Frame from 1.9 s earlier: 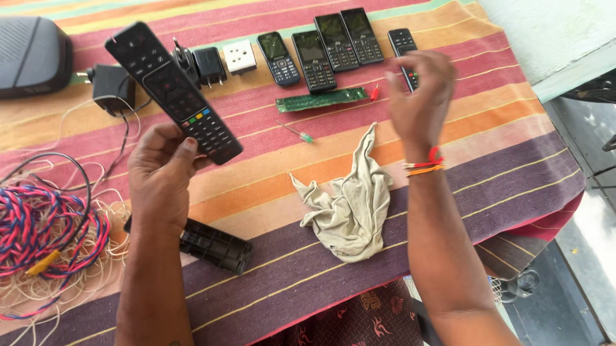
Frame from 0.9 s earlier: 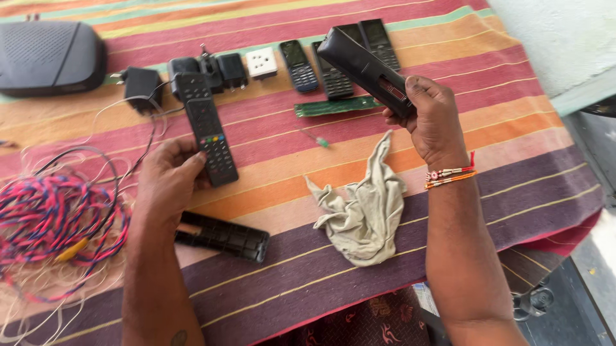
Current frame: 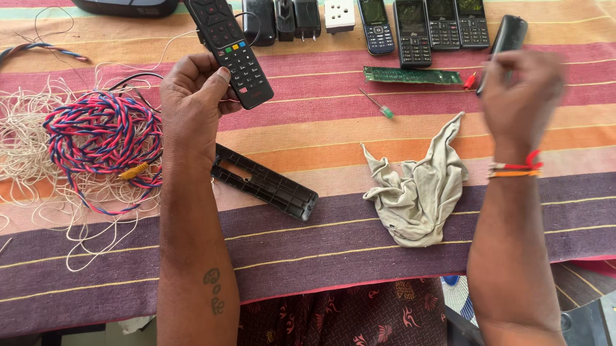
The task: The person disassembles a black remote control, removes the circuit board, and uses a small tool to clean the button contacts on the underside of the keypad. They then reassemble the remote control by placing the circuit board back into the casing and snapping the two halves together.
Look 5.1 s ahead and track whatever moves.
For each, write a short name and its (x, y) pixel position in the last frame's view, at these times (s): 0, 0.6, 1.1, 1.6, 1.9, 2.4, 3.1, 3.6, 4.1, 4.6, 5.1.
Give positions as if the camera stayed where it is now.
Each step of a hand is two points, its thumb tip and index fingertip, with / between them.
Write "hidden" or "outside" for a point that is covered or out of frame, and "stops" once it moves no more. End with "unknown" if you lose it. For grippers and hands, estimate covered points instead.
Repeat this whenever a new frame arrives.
black remote front half with keypad: (229, 46) (220, 59) (240, 46) (277, 68) (281, 85) (278, 91) (282, 80) stops
black remote back casing: (260, 181) (260, 181) (266, 170) (355, 109) stops
green and brown circuit board: (412, 76) (412, 76) (412, 76) (412, 76) (406, 72) (411, 72) (383, 77) (350, 92) (349, 85) (349, 89) (381, 90)
small green LED with wire leads: (382, 109) (412, 99) (426, 84) stops
left hand: (225, 66)/(227, 60) (221, 72)/(222, 66) (230, 71)/(232, 67) (258, 97)/(264, 93) (258, 108)/(261, 105) (249, 104)/(246, 101) (310, 100)/(307, 74) (298, 90)/(297, 80) (292, 88)/(291, 78) (294, 91)/(294, 81) (329, 121)/(333, 108)
right hand: (495, 59)/(497, 65) (394, 99)/(398, 93) (306, 189)/(295, 177) (416, 99)/(404, 91) (423, 87)/(418, 69) (427, 79)/(427, 67) (410, 79)/(401, 73) (411, 94)/(395, 75) (412, 94)/(404, 66) (409, 92)/(403, 74) (415, 80)/(411, 57)

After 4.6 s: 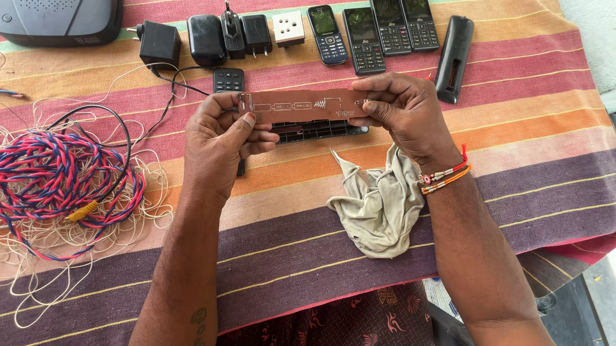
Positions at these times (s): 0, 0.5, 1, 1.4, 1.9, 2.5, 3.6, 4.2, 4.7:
black remote back casing: (313, 130) (313, 130) (313, 130) (322, 135) (288, 123) (304, 129) (294, 167) (294, 167) (312, 154)
green and brown circuit board: (305, 106) (333, 105) (463, 72) (433, 82) (418, 90) (405, 97) (319, 158) (313, 147) (312, 152)
left hand: (249, 113)/(249, 102) (288, 139)/(291, 126) (288, 136)/(272, 104) (290, 127)/(286, 126) (304, 157)/(297, 152) (309, 155)/(307, 118) (299, 135)/(297, 130) (272, 118)/(276, 113) (259, 166)/(253, 128)
right hand: (363, 104)/(356, 86) (366, 93)/(361, 70) (495, 45)/(477, 50) (461, 44)/(454, 53) (434, 54)/(436, 59) (420, 61)/(419, 67) (327, 164)/(316, 155) (344, 144)/(324, 139) (345, 160)/(330, 121)

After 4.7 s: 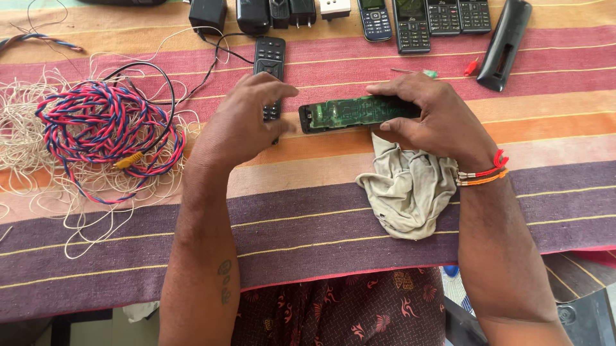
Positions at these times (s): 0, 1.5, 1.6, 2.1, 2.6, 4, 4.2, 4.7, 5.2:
black remote front half with keypad: (269, 65) (269, 65) (269, 65) (269, 65) (269, 65) (269, 65) (269, 65) (269, 65) (254, 79)
black remote back casing: (358, 114) (348, 118) (349, 118) (354, 117) (353, 108) (345, 99) (342, 103) (338, 111) (340, 111)
green and brown circuit board: (360, 111) (344, 115) (345, 115) (354, 113) (362, 104) (348, 95) (343, 99) (332, 108) (335, 109)
left hand: (296, 131)/(294, 92) (306, 151)/(305, 102) (306, 150)/(305, 103) (309, 146)/(310, 104) (314, 133)/(313, 93) (317, 119)/(332, 99) (316, 122)/(331, 101) (264, 88)/(239, 79) (278, 105)/(244, 87)
right hand: (383, 131)/(373, 90) (374, 136)/(360, 98) (375, 137)/(360, 98) (376, 139)/(355, 101) (404, 123)/(398, 85) (375, 125)/(368, 95) (370, 127)/(365, 104) (376, 104)/(373, 90) (375, 105)/(373, 92)

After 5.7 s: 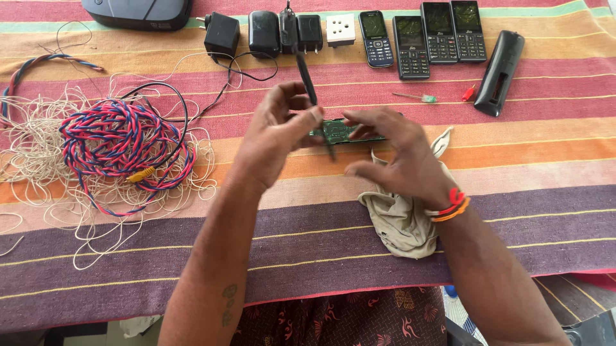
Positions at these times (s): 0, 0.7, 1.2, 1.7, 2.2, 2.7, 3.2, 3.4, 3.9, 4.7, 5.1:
black remote front half with keypad: (310, 91) (354, 101) (359, 121) (360, 118) (358, 126) (359, 126) (359, 127) (359, 128) (355, 126) (358, 114) (357, 114)
black remote back casing: (351, 132) (351, 132) (351, 132) (362, 137) (359, 138) (360, 137) (359, 138) (359, 139) (356, 137) (357, 120) (356, 121)
left hand: (319, 113)/(312, 91) (310, 105)/(299, 82) (315, 142)/(318, 88) (320, 148)/(314, 109) (317, 153)/(317, 109) (318, 156)/(317, 112) (318, 155)/(316, 112) (320, 155)/(316, 112) (318, 155)/(311, 120) (331, 132)/(341, 110) (331, 131)/(344, 108)
right hand: (343, 170)/(346, 113) (387, 116)/(382, 111) (404, 104)/(394, 115) (398, 135)/(399, 90) (397, 145)/(393, 103) (396, 146)/(390, 107) (396, 145)/(389, 107) (396, 147)/(390, 109) (393, 145)/(390, 108) (389, 125)/(387, 104) (380, 136)/(378, 105)

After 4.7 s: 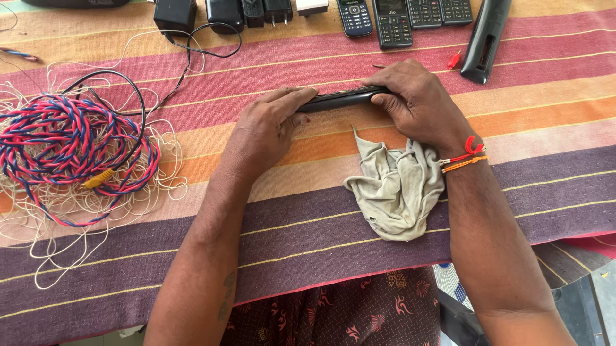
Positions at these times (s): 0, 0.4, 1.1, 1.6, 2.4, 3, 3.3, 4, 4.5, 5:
black remote front half with keypad: (332, 95) (330, 97) (327, 99) (325, 102) (332, 96) (335, 87) (336, 111) (333, 99) (330, 103) (330, 104)
left hand: (307, 116)/(316, 89) (306, 114)/(319, 87) (289, 114)/(318, 90) (290, 117)/(319, 97) (284, 113)/(317, 87) (299, 105)/(306, 78) (284, 87)/(288, 84) (290, 93)/(301, 80) (295, 97)/(302, 88) (309, 97)/(314, 87)
right hand: (368, 104)/(365, 80) (359, 116)/(355, 83) (348, 121)/(342, 84) (344, 125)/(335, 91) (367, 115)/(366, 77) (377, 95)/(369, 70) (388, 75)/(369, 64) (372, 108)/(371, 83) (368, 100)/(361, 85) (344, 119)/(344, 91)

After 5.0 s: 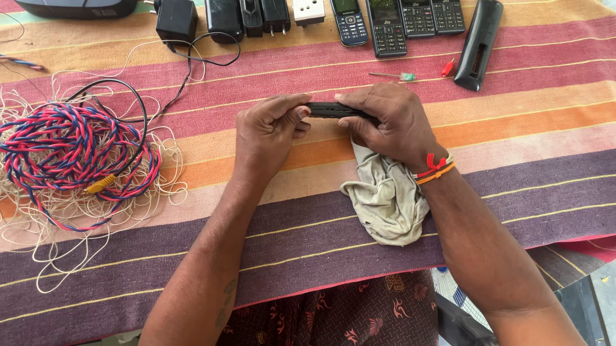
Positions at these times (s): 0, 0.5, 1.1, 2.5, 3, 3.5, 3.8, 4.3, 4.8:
black remote front half with keypad: (325, 113) (324, 116) (323, 121) (319, 125) (319, 120) (316, 122) (309, 121) (316, 127) (310, 117)
black remote back casing: (325, 107) (324, 109) (323, 114) (319, 119) (319, 112) (316, 113) (314, 114) (315, 131) (312, 124)
left hand: (304, 106)/(310, 96) (312, 111)/(316, 102) (325, 124)/(323, 105) (322, 125)/(314, 116) (320, 118)/(312, 106) (317, 117)/(310, 107) (319, 127)/(310, 109) (327, 150)/(323, 101) (298, 133)/(304, 106)
right hand: (339, 127)/(338, 101) (335, 122)/(339, 104) (341, 126)/(344, 106) (340, 135)/(333, 111) (350, 132)/(335, 105) (346, 129)/(332, 107) (345, 128)/(329, 105) (349, 113)/(335, 105) (349, 125)/(348, 104)

